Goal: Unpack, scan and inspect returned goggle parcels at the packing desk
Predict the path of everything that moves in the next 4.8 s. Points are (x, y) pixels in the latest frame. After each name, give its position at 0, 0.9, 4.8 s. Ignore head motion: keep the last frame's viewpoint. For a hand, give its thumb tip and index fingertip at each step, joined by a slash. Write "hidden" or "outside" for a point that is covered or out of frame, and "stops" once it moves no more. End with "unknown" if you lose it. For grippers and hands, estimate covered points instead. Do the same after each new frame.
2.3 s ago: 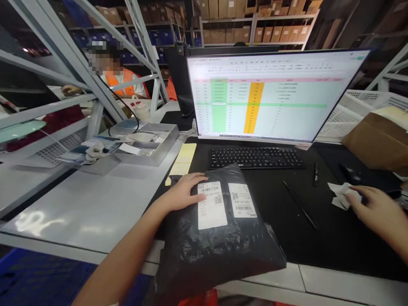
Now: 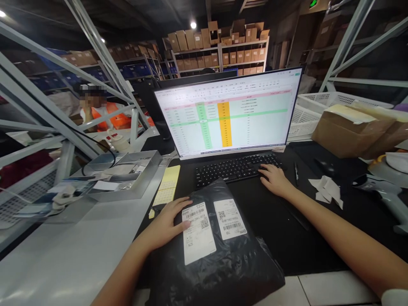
left hand: (190, 220)/(192, 202) (192, 222)/(193, 202) (170, 197)/(173, 198)
right hand: (262, 177)/(257, 171) (243, 167)/(244, 159) unknown

